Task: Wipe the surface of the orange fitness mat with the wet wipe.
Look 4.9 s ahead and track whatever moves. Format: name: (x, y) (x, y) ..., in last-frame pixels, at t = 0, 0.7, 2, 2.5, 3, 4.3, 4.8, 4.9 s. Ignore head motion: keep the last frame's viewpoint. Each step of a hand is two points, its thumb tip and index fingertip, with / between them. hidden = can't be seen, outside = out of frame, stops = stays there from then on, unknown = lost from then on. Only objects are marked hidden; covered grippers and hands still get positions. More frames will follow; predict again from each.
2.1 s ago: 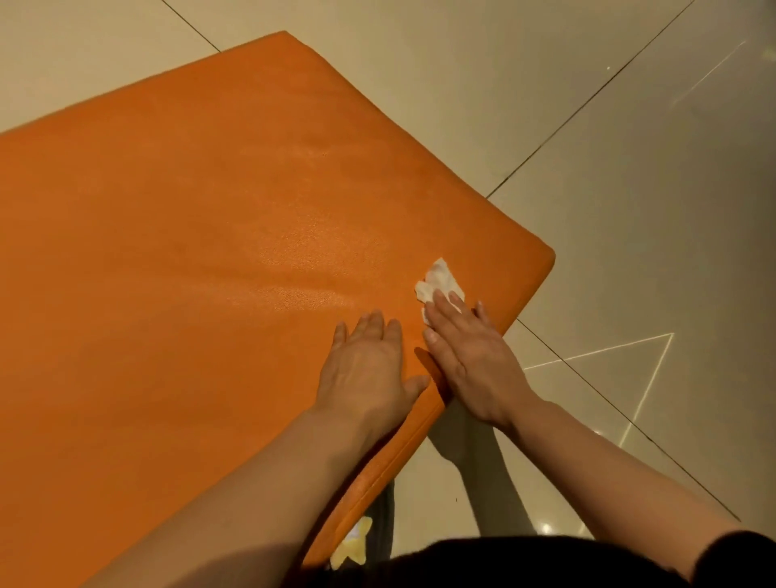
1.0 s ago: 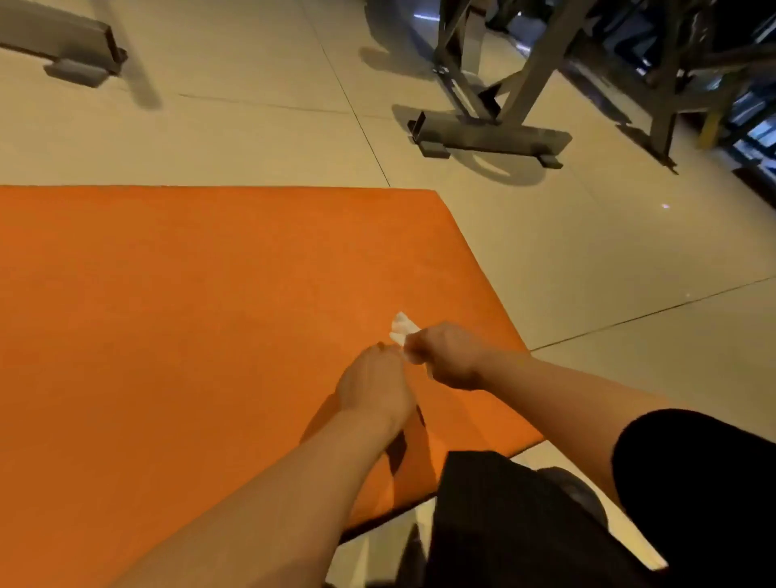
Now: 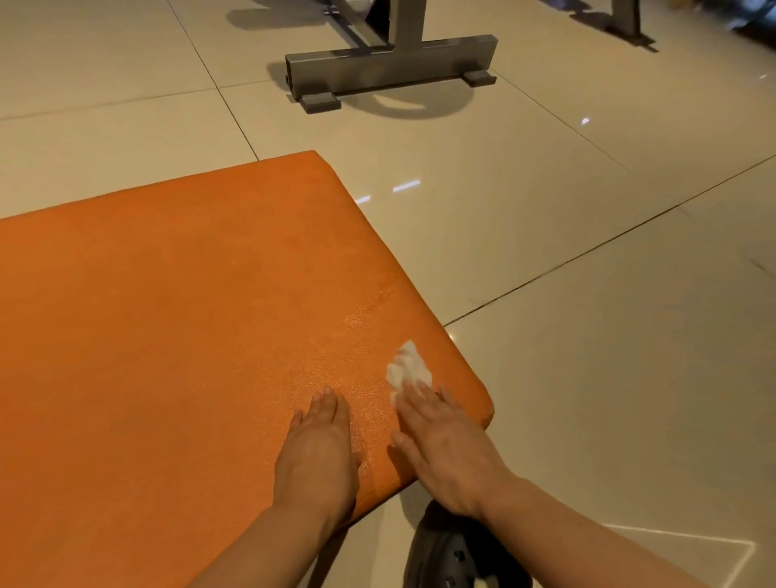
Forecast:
white wet wipe: (409, 370) (382, 327) (304, 255) (279, 208) (267, 183) (226, 165) (248, 154) (281, 146)
left hand: (363, 432)/(344, 372) (337, 422)/(304, 352) (263, 274)/(244, 242) (256, 253)/(232, 227) stops
right hand: (393, 435)/(384, 385) (364, 382)/(369, 335) (286, 294)/(300, 269) (279, 236)/(278, 214) (254, 212)/(261, 196) (219, 193)/(219, 176) (235, 178)/(244, 163) (269, 166)/(277, 153)

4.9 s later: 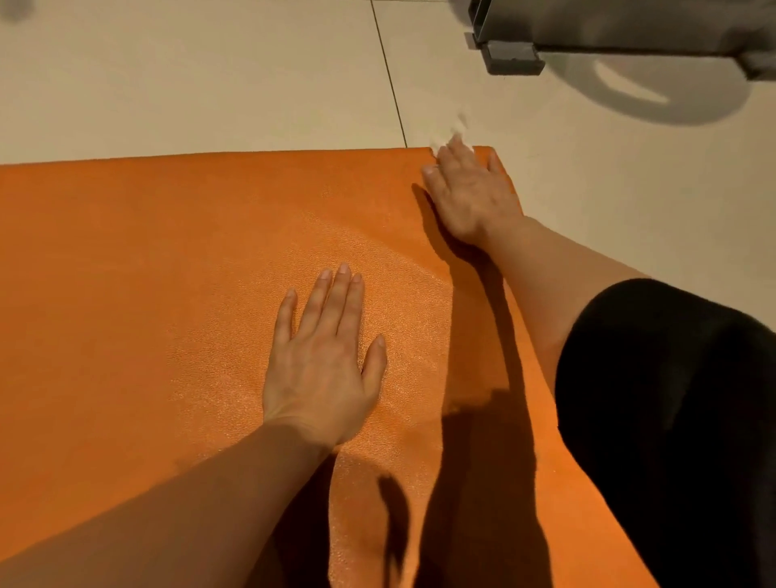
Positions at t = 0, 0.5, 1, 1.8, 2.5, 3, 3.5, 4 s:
white wet wipe: (455, 137) (484, 170) (468, 215) (490, 279) (522, 361) (567, 421) (527, 538) outside
left hand: (381, 334)/(355, 273) (381, 332)/(354, 266) (382, 332)/(355, 268) (379, 327)/(354, 268) (411, 513)/(390, 426) outside/(414, 518) outside outside
right hand: (428, 170)/(442, 143) (453, 198)/(474, 169) (422, 269)/(451, 230) (441, 346)/(463, 293) (488, 434)/(505, 367) (524, 493)/(549, 421) outside/(497, 531) outside

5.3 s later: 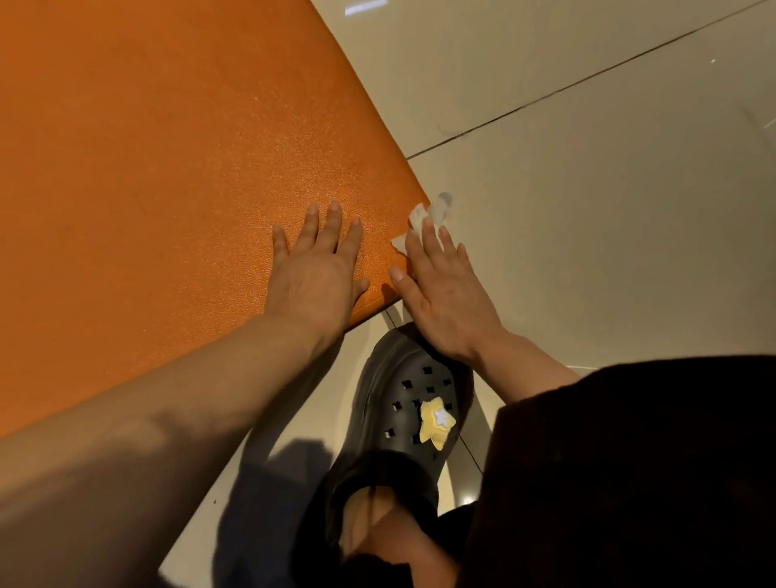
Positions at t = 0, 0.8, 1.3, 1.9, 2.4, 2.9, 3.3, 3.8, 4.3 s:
white wet wipe: (428, 219) (397, 176) (354, 106) outside outside outside outside outside outside
left hand: (366, 271)/(355, 206) (368, 267)/(360, 204) (355, 249)/(347, 217) (225, 37)/outside (224, 32)/outside (188, 3)/outside outside (177, 17)/outside outside
right hand: (394, 270)/(411, 226) (372, 236)/(383, 191) (332, 163)/(346, 122) (272, 49)/(285, 3) outside outside outside outside outside

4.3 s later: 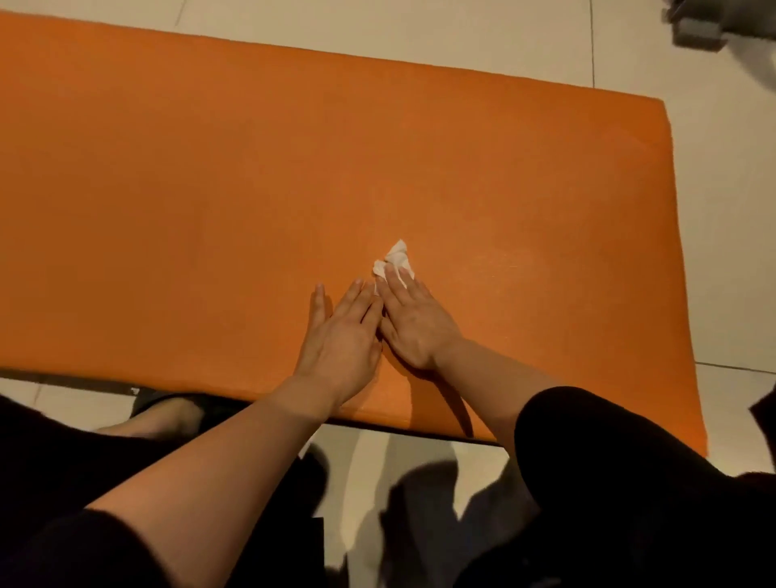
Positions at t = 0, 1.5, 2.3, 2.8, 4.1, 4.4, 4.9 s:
white wet wipe: (394, 262) hidden hidden hidden (477, 162) (523, 178) (485, 178)
orange fitness mat: (327, 230) (76, 235) hidden outside (90, 75) (90, 75) (417, 88)
left hand: (379, 336)/(381, 286) (39, 145)/(91, 74) unknown
right hand: (377, 310)/(382, 271) (149, 143)/(140, 120) unknown

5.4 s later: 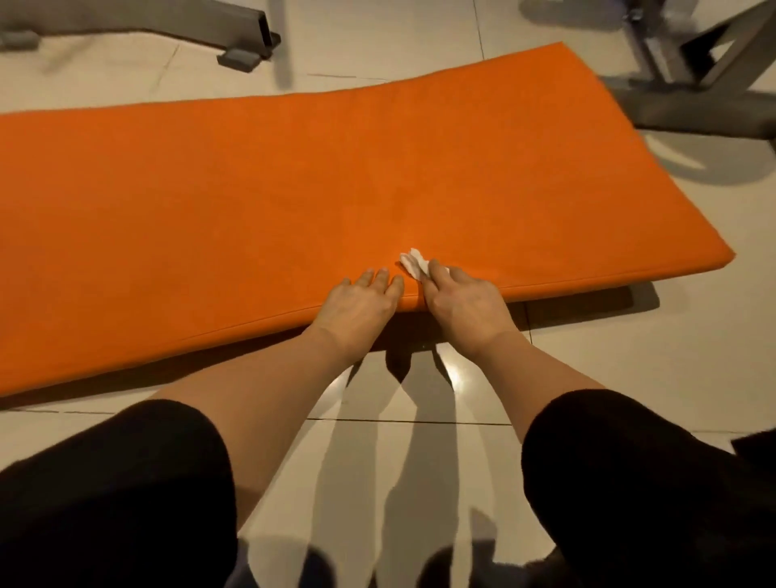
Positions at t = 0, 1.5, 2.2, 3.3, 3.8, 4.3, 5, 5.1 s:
white wet wipe: (415, 264) (757, 533) outside (720, 465) (712, 439) (695, 433) (671, 337) (662, 345)
orange fitness mat: (327, 206) (431, 356) (443, 343) (424, 328) (409, 329) (407, 314) stops
left hand: (364, 312)/(401, 263) (699, 571)/(707, 509) (717, 581)/(728, 504) (718, 586)/(717, 488) (687, 481)/(671, 428) (653, 471)/(645, 406) stops
right hand: (446, 307)/(422, 261) (714, 559)/(741, 521) outside/(772, 533) (727, 517)/(704, 452) (716, 485)/(690, 427) (695, 489)/(678, 425) (652, 372)/(667, 331) (638, 379)/(649, 340)

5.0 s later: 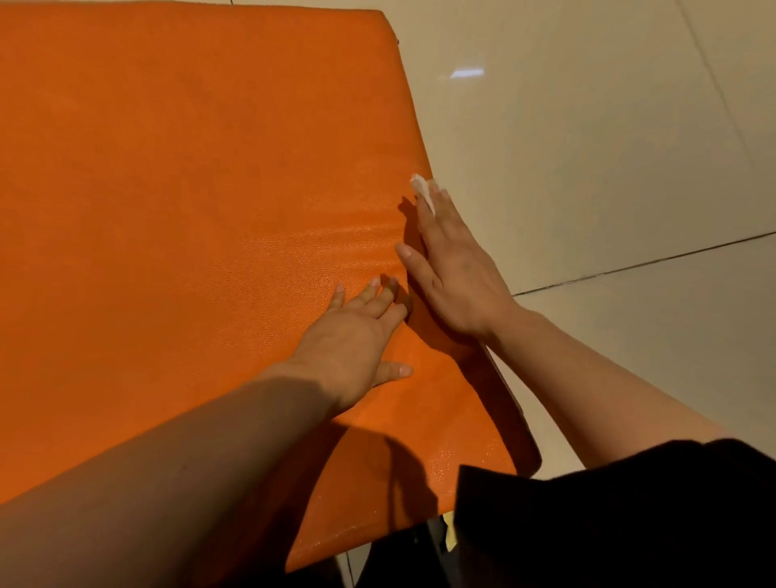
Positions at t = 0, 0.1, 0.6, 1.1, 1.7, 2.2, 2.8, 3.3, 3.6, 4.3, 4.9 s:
white wet wipe: (423, 192) (423, 206) (427, 233) (433, 232) (439, 259) (404, 200) (409, 153) (400, 106) (386, 78) (362, 3) outside
left hand: (412, 363)/(410, 294) (413, 364)/(411, 293) (413, 365)/(413, 292) (414, 367)/(413, 294) (411, 366)/(415, 290) (400, 266)/(395, 244) (368, 214)/(360, 138) (371, 211)/(362, 134) (351, 152)/(337, 84) (316, 148)/(308, 56) (320, 146)/(309, 58)
right hand: (403, 245)/(423, 186) (397, 257)/(414, 203) (410, 283)/(423, 230) (409, 277)/(429, 223) (428, 308)/(436, 246) (395, 257)/(394, 225) (390, 206)/(405, 170) (381, 154)/(400, 123) (368, 123)/(384, 94) (342, 18)/(366, 13) (294, 15)/(310, 4)

